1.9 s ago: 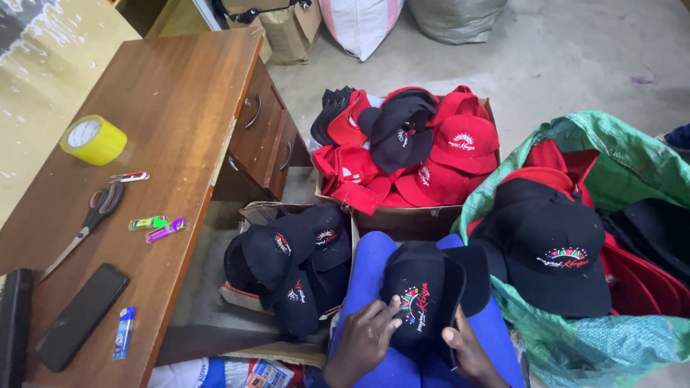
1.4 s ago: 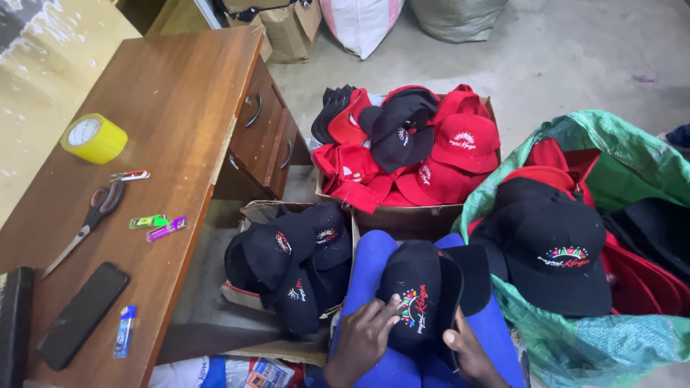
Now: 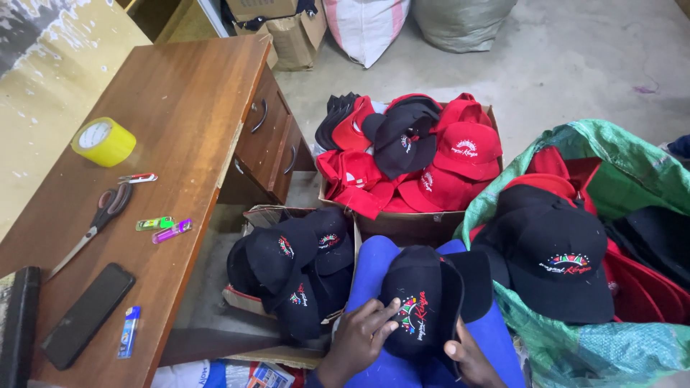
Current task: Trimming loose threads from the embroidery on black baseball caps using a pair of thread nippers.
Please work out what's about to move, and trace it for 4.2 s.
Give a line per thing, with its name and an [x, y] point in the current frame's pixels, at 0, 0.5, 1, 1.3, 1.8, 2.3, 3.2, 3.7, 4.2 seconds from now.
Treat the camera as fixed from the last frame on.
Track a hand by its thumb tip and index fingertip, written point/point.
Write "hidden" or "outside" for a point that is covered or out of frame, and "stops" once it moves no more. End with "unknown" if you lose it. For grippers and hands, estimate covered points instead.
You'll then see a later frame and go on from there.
black embroidered baseball cap: [420, 302] [420, 303] [421, 302] [422, 301] [419, 303] [423, 302] [420, 313] [407, 298] [312, 256]
black embroidered baseball cap: [474, 280] [474, 280] [474, 280] [474, 280] [474, 280] [474, 280] [474, 280] [474, 280] [439, 295]
small purple thread nippers: [396, 314] [393, 314] [386, 318] [391, 316] [393, 315] [399, 313] [363, 292] [348, 284] [280, 274]
left hand: [393, 324]/[398, 304] [392, 324]/[394, 304] [394, 326]/[393, 304] [392, 328]/[396, 307] [392, 326]/[394, 306] [396, 321]/[404, 304] [403, 326]/[413, 301] [360, 282]/[370, 285] [285, 275]/[280, 265]
right hand: [447, 346]/[440, 300] [444, 353]/[437, 301] [450, 359]/[433, 308] [449, 358]/[436, 303] [449, 357]/[432, 304] [447, 352]/[443, 297] [435, 355]/[436, 314] [433, 358]/[429, 326] [456, 322]/[453, 311]

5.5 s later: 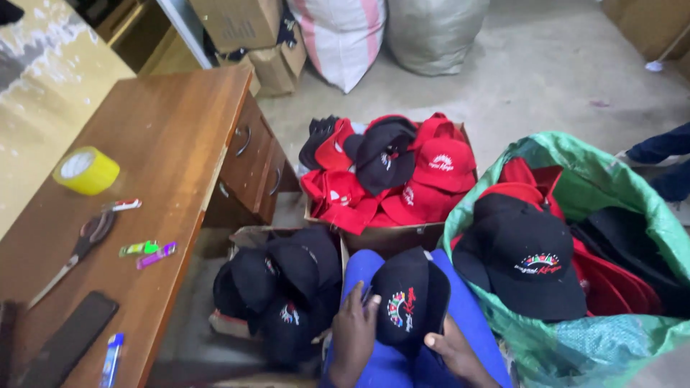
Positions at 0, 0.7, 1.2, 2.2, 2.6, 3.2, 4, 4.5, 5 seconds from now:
black embroidered baseball cap: [410, 300] [394, 305] [397, 310] [396, 312] [399, 313] [405, 305] stops
small purple thread nippers: [367, 296] [375, 303] [377, 306] [381, 305] [384, 307] [383, 322] stops
left hand: [375, 301]/[359, 285] [381, 316]/[389, 299] [377, 316]/[389, 306] [382, 313]/[390, 297] [383, 316]/[391, 300] [388, 337]/[391, 313] [395, 335]/[393, 314] [387, 331]/[393, 311] [391, 325]/[393, 311]
right hand: [426, 336]/[421, 300] [429, 356]/[415, 299] [431, 356]/[418, 305] [425, 362]/[411, 305] [429, 367]/[413, 310] [438, 338]/[418, 306] [434, 344]/[416, 313] [433, 345]/[418, 310] [433, 346]/[420, 305]

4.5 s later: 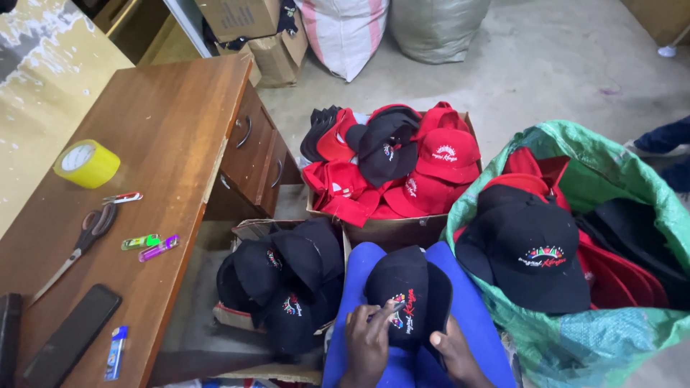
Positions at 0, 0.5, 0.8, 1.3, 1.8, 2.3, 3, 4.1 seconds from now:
small purple thread nippers: [388, 311] [388, 310] [389, 314] [389, 317] [389, 316] [390, 313] [393, 330] [390, 319]
left hand: [387, 321]/[393, 301] [391, 314]/[393, 301] [390, 330]/[394, 310] [392, 330]/[397, 311] [388, 325]/[396, 311] [392, 324]/[393, 307] [406, 344]/[401, 316] [393, 332]/[396, 309]
right hand: [432, 336]/[418, 301] [432, 336]/[420, 296] [443, 312]/[428, 300] [437, 313]/[422, 295] [433, 311]/[414, 297] [440, 312]/[423, 303] [442, 329]/[445, 301] [427, 325]/[412, 300]

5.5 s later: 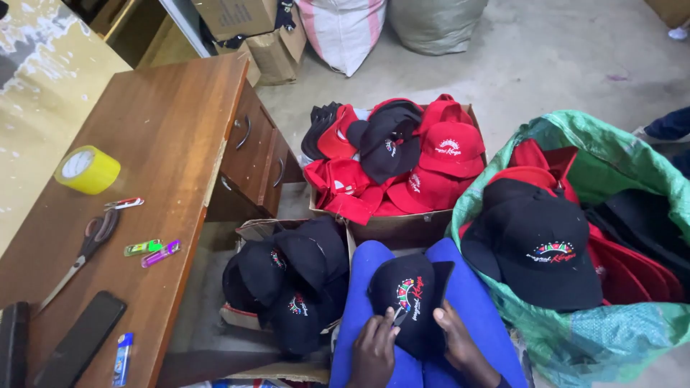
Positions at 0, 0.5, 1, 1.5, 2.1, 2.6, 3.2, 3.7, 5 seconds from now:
right hand: [436, 312]/[428, 295] [441, 315]/[429, 297] [440, 313]/[424, 291] [439, 315]/[425, 296] [439, 317]/[424, 291] [433, 326]/[426, 292] [438, 324]/[433, 296] stops

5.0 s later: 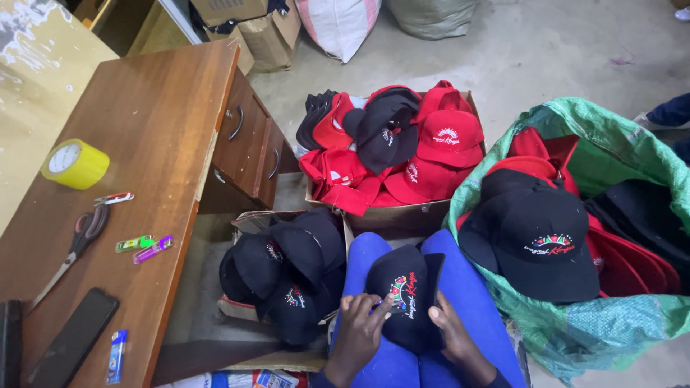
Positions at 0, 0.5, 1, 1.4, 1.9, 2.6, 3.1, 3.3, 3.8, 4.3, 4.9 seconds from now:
left hand: [383, 316]/[392, 298] [382, 315]/[391, 298] [382, 316]/[394, 302] [383, 317]/[391, 298] [376, 323]/[379, 300] [375, 322]/[383, 301] [371, 315]/[376, 296] stops
right hand: [431, 311]/[421, 284] [429, 311]/[421, 285] [427, 312]/[418, 285] [425, 314]/[417, 288] [430, 319]/[421, 290] [434, 318]/[418, 289] [428, 336]/[418, 291] [427, 338]/[415, 291] [427, 334]/[416, 290] [424, 335]/[419, 287] [423, 340]/[420, 287]

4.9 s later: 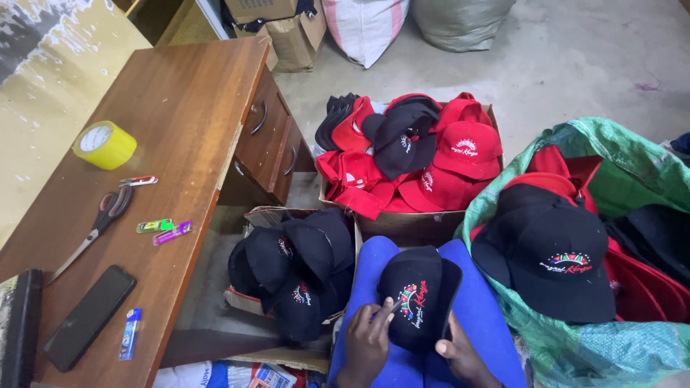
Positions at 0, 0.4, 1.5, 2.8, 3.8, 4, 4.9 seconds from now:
right hand: [435, 346]/[433, 294] [436, 345]/[432, 297] [447, 331]/[432, 300] [442, 341]/[432, 305] [447, 327]/[432, 299] stops

